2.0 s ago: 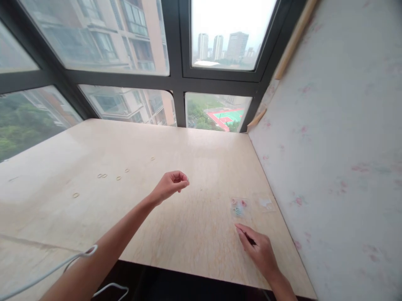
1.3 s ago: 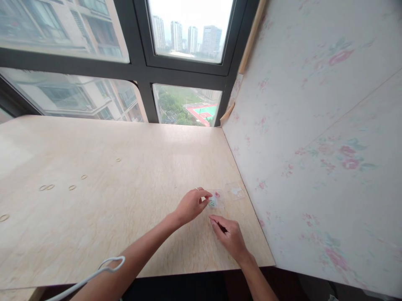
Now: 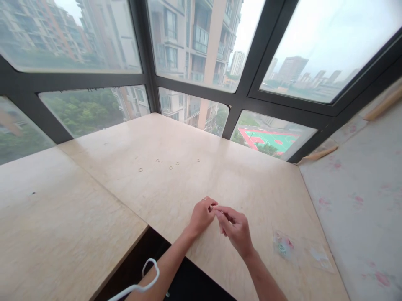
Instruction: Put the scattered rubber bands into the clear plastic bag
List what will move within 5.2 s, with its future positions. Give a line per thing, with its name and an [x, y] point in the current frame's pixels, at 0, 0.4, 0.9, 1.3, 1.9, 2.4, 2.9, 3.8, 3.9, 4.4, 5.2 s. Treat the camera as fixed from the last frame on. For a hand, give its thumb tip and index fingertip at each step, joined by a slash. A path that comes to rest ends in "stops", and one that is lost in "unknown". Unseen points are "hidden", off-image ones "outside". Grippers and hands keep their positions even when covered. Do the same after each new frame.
yellow rubber band: [170, 167] [170, 167] [176, 176] [200, 185] [218, 192] [235, 204] [262, 224] [303, 257] [303, 258] [299, 257] [293, 256]
left hand: [214, 208]/[218, 208] [211, 205]/[212, 207] [211, 204]/[212, 207] [211, 201]/[214, 200] [210, 198]/[212, 197] [212, 198]/[212, 196] [213, 198]/[211, 196] stops
right hand: [218, 212]/[211, 209] [176, 173]/[174, 166] [175, 179]/[177, 177] [199, 187]/[201, 186] [219, 195]/[216, 192] [238, 203]/[238, 207] [267, 222]/[263, 225] [310, 255]/[304, 255] [310, 255]/[305, 255] [308, 255]/[301, 255] [307, 258]/[307, 263]

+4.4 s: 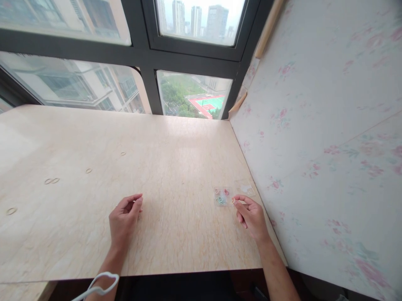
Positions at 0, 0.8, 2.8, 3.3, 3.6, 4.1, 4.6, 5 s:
yellow rubber band: [11, 211] [11, 211] [12, 214] [38, 211] [80, 190] [161, 189] [194, 189] [229, 194]
left hand: [143, 199]/[141, 196] [142, 198]/[141, 196] [5, 218]/[10, 219] [29, 214]/[31, 215] [77, 190]/[76, 192] [159, 188]/[159, 188] [191, 183]/[191, 188] [227, 191]/[229, 194]

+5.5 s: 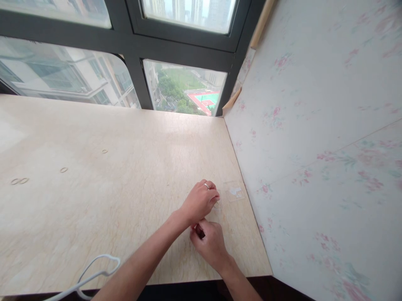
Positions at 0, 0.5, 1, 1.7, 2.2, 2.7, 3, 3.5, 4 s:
yellow rubber band: [105, 150] [105, 150] [105, 150] [105, 150] [114, 161] [144, 169] [155, 177] [199, 196] [221, 205]
left hand: [218, 197]/[219, 201] [174, 197]/[176, 200] [139, 203]/[140, 207] [133, 206]/[131, 206] [134, 204]/[133, 206] [131, 201]/[132, 204] stops
right hand: [195, 230]/[193, 231] [194, 228]/[193, 232] [183, 229]/[185, 234] [100, 161]/[97, 153] [110, 167]/[115, 162] [143, 171]/[143, 170] [153, 179]/[151, 178] [198, 194]/[202, 196] [220, 204]/[221, 206]

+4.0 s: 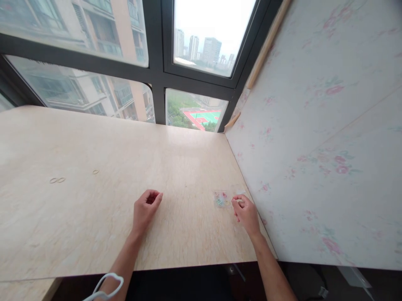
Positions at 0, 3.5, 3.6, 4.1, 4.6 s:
yellow rubber band: [95, 171] [124, 176] [141, 175] [221, 189] hidden
left hand: [162, 194]/[159, 198] [119, 174]/[124, 175] [137, 173]/[140, 173] [219, 189]/[222, 190] [229, 198]/[232, 195]
right hand: [232, 198]/[232, 201] [223, 217]/[223, 217] [222, 218]/[222, 218] [224, 216]/[221, 217] [225, 215]/[221, 217]

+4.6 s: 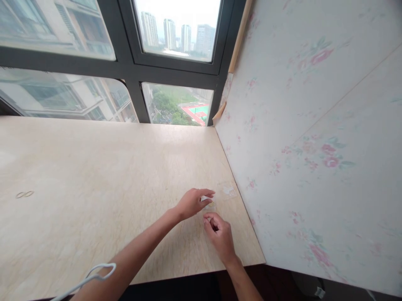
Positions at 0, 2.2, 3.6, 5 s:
yellow rubber band: [28, 194] [45, 195] [215, 199] hidden
left hand: [211, 199]/[215, 196] [122, 205]/[123, 208] [118, 199]/[121, 196] outside
right hand: [205, 220]/[203, 221] [52, 200]/[42, 202] [215, 203]/[215, 199] unknown

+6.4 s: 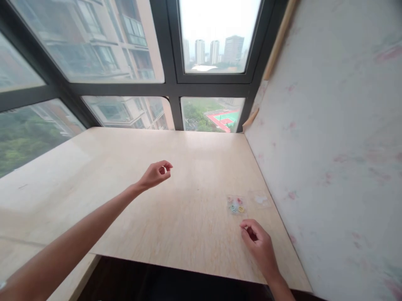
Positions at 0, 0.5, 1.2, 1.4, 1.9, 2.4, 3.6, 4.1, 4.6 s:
yellow rubber band: [171, 171] [232, 193] hidden hidden hidden hidden hidden hidden hidden
clear plastic lid with white label: [260, 199] [260, 199] [260, 199] [260, 199] [260, 199] [256, 195] [227, 195] [225, 196] [228, 202]
left hand: [169, 174]/[171, 171] [227, 196]/[232, 194] [223, 196]/[226, 192] [227, 209]/[225, 192] [222, 208]/[223, 198] [216, 199]/[218, 198] [222, 211]/[216, 188] [220, 208]/[214, 184] [223, 214]/[218, 189]
right hand: [244, 228]/[242, 229] [245, 229]/[242, 229] [245, 229]/[241, 228] [244, 228]/[241, 228] [258, 212]/[257, 209] [251, 196]/[255, 184] [235, 199]/[238, 184] [226, 208]/[235, 178] [231, 215]/[228, 185]

